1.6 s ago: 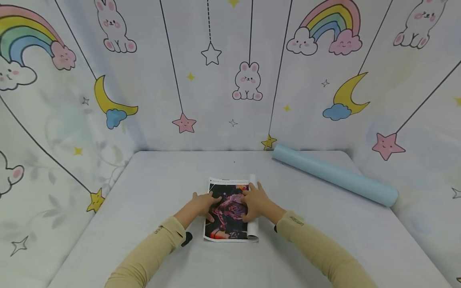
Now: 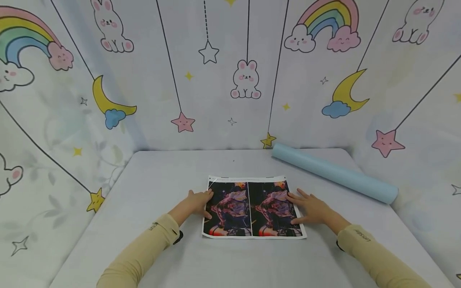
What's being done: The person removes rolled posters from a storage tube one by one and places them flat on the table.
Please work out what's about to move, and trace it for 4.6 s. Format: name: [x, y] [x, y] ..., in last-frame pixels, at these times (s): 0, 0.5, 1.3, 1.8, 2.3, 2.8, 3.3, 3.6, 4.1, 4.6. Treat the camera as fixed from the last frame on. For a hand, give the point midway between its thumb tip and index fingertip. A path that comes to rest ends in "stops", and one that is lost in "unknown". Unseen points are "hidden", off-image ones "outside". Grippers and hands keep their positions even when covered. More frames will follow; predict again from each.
dark two-panel printed poster: [252, 208] [251, 207] [250, 207] [245, 202] [245, 200] [248, 193] [248, 195] [249, 195] [249, 197] [249, 200]
left hand: [214, 206] [213, 206] [214, 203] [214, 191] [228, 191] [234, 213] [229, 214] [228, 216] [228, 218] [228, 221]
right hand: [291, 211] [291, 211] [282, 208] [275, 213] [271, 211] [267, 220] [267, 222] [271, 216] [270, 200] [269, 190]

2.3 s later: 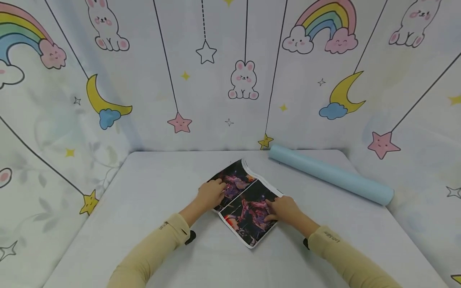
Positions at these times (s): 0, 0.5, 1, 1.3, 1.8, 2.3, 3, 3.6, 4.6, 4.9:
left hand: [225, 192] [231, 215] [226, 216] [226, 217] [226, 220] [226, 223] [226, 228] stops
right hand: [268, 213] [264, 222] [265, 224] [269, 217] [267, 201] [266, 192] [267, 186] unknown

